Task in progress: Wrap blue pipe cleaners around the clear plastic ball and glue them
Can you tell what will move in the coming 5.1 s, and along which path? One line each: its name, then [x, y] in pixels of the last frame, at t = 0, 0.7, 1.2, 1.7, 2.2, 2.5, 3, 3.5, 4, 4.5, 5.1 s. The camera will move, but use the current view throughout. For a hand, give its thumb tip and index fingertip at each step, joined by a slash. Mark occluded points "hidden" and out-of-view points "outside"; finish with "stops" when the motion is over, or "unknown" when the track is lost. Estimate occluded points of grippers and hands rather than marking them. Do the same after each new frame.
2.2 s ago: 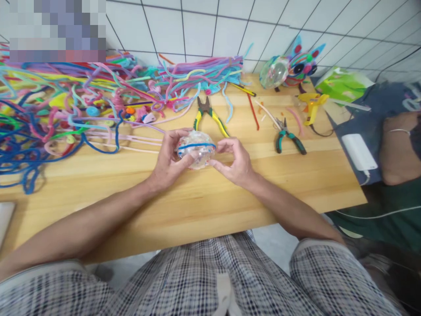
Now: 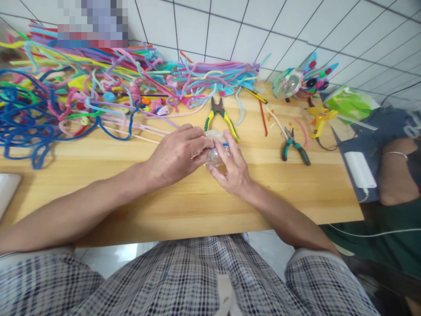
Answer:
clear plastic ball with blue stripe: [215, 149] [214, 149] [216, 146] [213, 149] [209, 153] [212, 158] [212, 152] [208, 149] stops
left hand: [211, 150]/[212, 150] [210, 150]/[206, 155] [212, 151]/[213, 130] [214, 160]/[207, 128] [197, 146]/[207, 135] [217, 176]/[216, 140] [213, 166]/[213, 130] [198, 130]/[205, 120] [120, 60]/[119, 73] outside outside
right hand: [209, 167]/[213, 138] [209, 166]/[212, 139] [212, 162]/[224, 131] [208, 166]/[226, 131] [228, 154]/[220, 149] [231, 150]/[223, 151] [235, 153]/[228, 154] [229, 149]/[227, 150] [230, 150]/[229, 150] [229, 150]/[228, 150] [235, 143]/[233, 141]

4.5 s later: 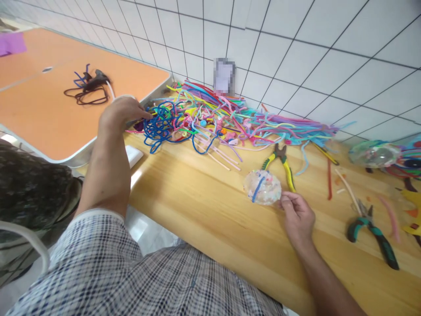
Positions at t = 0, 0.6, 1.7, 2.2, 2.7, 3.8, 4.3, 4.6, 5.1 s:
long blue pipe cleaner: hidden [185, 80] [274, 138] [277, 146] [273, 151] [292, 152] [291, 146] [287, 158] [291, 154]
left hand: [160, 113]/[139, 108] [194, 75]/[187, 88] [303, 145]/[291, 155] [314, 151]/[287, 159] [311, 151]/[275, 156] [287, 152]/[281, 161] [282, 145]/[276, 155] [277, 159]/[267, 164] [285, 155]/[278, 161]
right hand: [281, 196]/[279, 195] [292, 194]/[288, 190] [347, 140]/[340, 146] [339, 138]/[335, 141] [336, 138]/[327, 139] [369, 140]/[359, 139] [370, 152]/[358, 141] [393, 148]/[358, 146] outside/[380, 149]

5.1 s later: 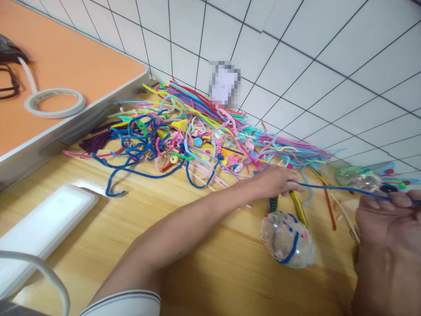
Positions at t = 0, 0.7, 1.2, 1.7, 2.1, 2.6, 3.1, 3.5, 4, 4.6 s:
long blue pipe cleaner: [304, 185] [309, 195] [308, 229] [306, 225] [303, 223] [301, 221] [300, 221] [303, 223] [312, 228] [334, 240]
left hand: [300, 188]/[290, 193] [296, 195]/[284, 192] [255, 93]/[244, 73] [227, 101]/[215, 79] [234, 99]/[219, 79] [231, 101]/[219, 77] [232, 100]/[219, 75] [231, 101]/[220, 76] [342, 106]/[330, 105] [376, 232]/[365, 226]
right hand: outside/[415, 199] outside [369, 191]/[366, 188] [360, 191]/[354, 190] [353, 190]/[345, 189] [348, 192]/[338, 187] [344, 189]/[336, 188] [345, 188]/[340, 189] unknown

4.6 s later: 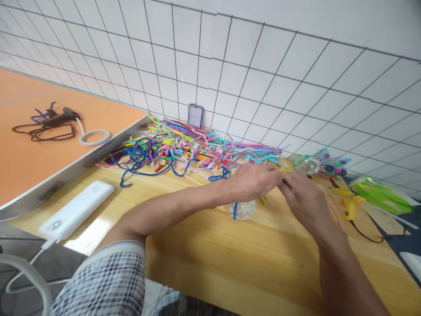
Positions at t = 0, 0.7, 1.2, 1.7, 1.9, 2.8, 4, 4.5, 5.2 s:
long blue pipe cleaner: [240, 180] [249, 199] [256, 187] [253, 190] [252, 183] [248, 193] stops
yellow hot glue gun: [350, 203] [350, 203] [350, 203] [350, 203] [350, 203] hidden [276, 231] [274, 230] [272, 232]
left hand: [277, 180]/[277, 181] [284, 210]/[276, 213] [265, 192]/[249, 195] [256, 192]/[247, 192] [248, 194]/[244, 171] [244, 228]/[242, 196] [242, 221]/[247, 192] stops
right hand: [277, 181]/[273, 183] [283, 212]/[277, 218] [284, 196]/[277, 197] [282, 193]/[275, 194] [286, 188]/[279, 187] unknown

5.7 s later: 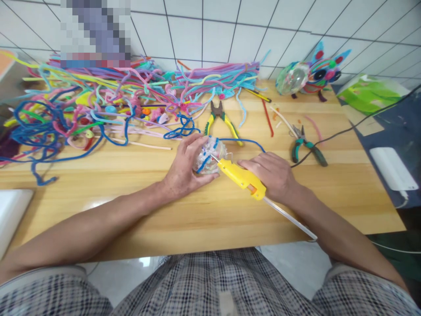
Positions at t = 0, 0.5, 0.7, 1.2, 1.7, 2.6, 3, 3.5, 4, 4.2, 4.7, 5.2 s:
right hand: [243, 183]/[237, 165] [243, 177]/[236, 164] [246, 174]/[236, 164] [241, 180]/[236, 164] [244, 179]/[237, 166] [242, 179]/[238, 168] [243, 181]/[239, 166] [243, 180]/[239, 168] [245, 178]/[241, 167] [245, 179]/[239, 168] [244, 179]/[239, 168] [242, 182]/[236, 169]

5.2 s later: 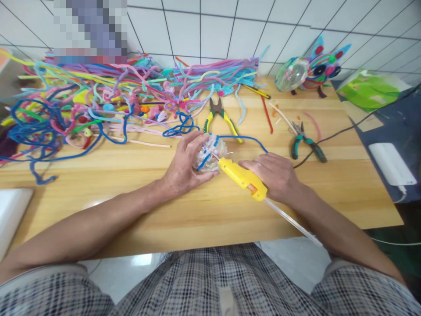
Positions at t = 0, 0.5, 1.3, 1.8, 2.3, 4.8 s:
yellow hot glue gun: [244, 179] [245, 178] [245, 176] [245, 178] [244, 177] [336, 114]
right hand: [242, 178]/[236, 166] [244, 179]/[239, 166] [245, 176]/[240, 166] [245, 178]/[240, 167] [244, 177]/[239, 166] [308, 121]/[304, 124]

